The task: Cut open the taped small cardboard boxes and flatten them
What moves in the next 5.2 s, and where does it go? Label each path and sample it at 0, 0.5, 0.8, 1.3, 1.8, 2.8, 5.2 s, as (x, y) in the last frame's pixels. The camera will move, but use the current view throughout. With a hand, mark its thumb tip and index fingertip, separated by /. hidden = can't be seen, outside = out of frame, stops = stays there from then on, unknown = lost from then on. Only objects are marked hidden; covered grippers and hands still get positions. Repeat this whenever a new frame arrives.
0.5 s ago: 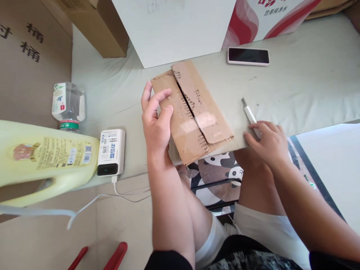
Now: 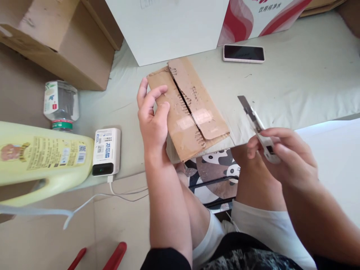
small brown cardboard box: (190, 107) (190, 108) (190, 108) (189, 108) (191, 108) (196, 105) (201, 114)
white utility knife: (260, 130) (238, 156) (228, 158) (224, 157) (286, 151) (254, 109) (254, 109)
left hand: (167, 97)/(166, 91) (167, 97)/(166, 91) (168, 96)/(169, 91) (168, 96)/(169, 92) (167, 98)/(166, 93) (200, 138)/(193, 89) (172, 124)/(174, 119)
right hand: (271, 148)/(261, 134) (218, 177)/(214, 148) (222, 163)/(211, 151) (217, 158)/(204, 150) (254, 159)/(255, 135) (211, 138)/(219, 102) (256, 111)/(253, 123)

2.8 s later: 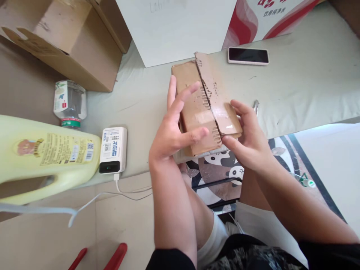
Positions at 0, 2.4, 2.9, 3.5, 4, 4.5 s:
small brown cardboard box: (205, 103) (208, 113) (221, 125) (191, 100) (215, 92) outside
left hand: (211, 135)/(203, 88) (181, 122)/(182, 118) unknown
right hand: (219, 136)/(227, 101) (263, 111)/(260, 123) (288, 118)/(273, 115) (277, 121)/(281, 109) (267, 129)/(263, 142) outside

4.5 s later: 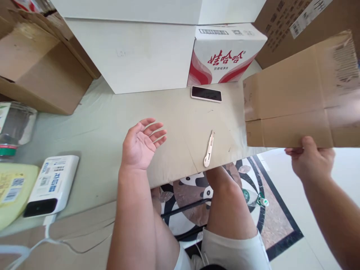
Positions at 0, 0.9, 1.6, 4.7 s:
small brown cardboard box: (42, 69) (42, 69) (32, 72) hidden
left hand: (142, 122)/(152, 121) (112, 125)/(128, 125) (38, 155)/(50, 161) unknown
right hand: (296, 135)/(301, 140) (212, 103)/(210, 102) (11, 100)/outside unknown

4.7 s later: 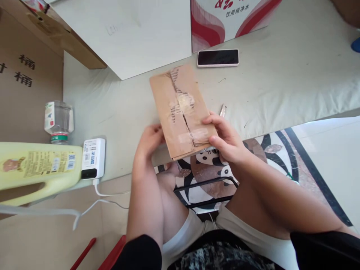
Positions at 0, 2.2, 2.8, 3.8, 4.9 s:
small brown cardboard box: hidden (165, 122) (170, 120) (188, 115) (179, 106)
white utility knife: (223, 112) (244, 172) (243, 159) (231, 117) (230, 104)

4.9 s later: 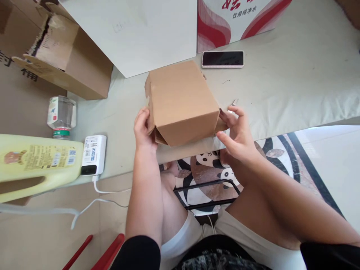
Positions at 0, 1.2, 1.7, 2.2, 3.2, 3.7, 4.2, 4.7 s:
small brown cardboard box: (183, 103) (188, 104) (197, 112) (174, 101) (163, 100) (352, 45) outside hidden
left hand: (148, 108)/(151, 112) (136, 110)/(157, 109) (152, 110)/(152, 106) (132, 109)/(146, 109) (117, 107)/(129, 103) (117, 103)/(129, 104) (124, 95)/(135, 98) (95, 112)/(106, 117)
right hand: (216, 132)/(224, 107) (217, 123)/(223, 116) (242, 115)/(231, 115) (244, 113)/(236, 107) (216, 127)/(220, 134) (351, 103)/outside (338, 3)/(338, 3) (196, 67)/(198, 69)

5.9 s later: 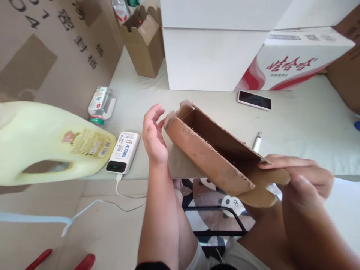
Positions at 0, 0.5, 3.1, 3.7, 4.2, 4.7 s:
small brown cardboard box: (219, 154) (209, 142) (214, 142) (208, 144) (210, 142) (211, 142)
white utility knife: (257, 143) (257, 143) (257, 143) (261, 147) (293, 144) hidden
left hand: (148, 120)/(159, 107) (180, 121)/(182, 123) unknown
right hand: (293, 177)/(271, 187) (276, 166)/(265, 170) (265, 161)/(252, 155) (254, 147)/(254, 142) (295, 160)/(284, 145) unknown

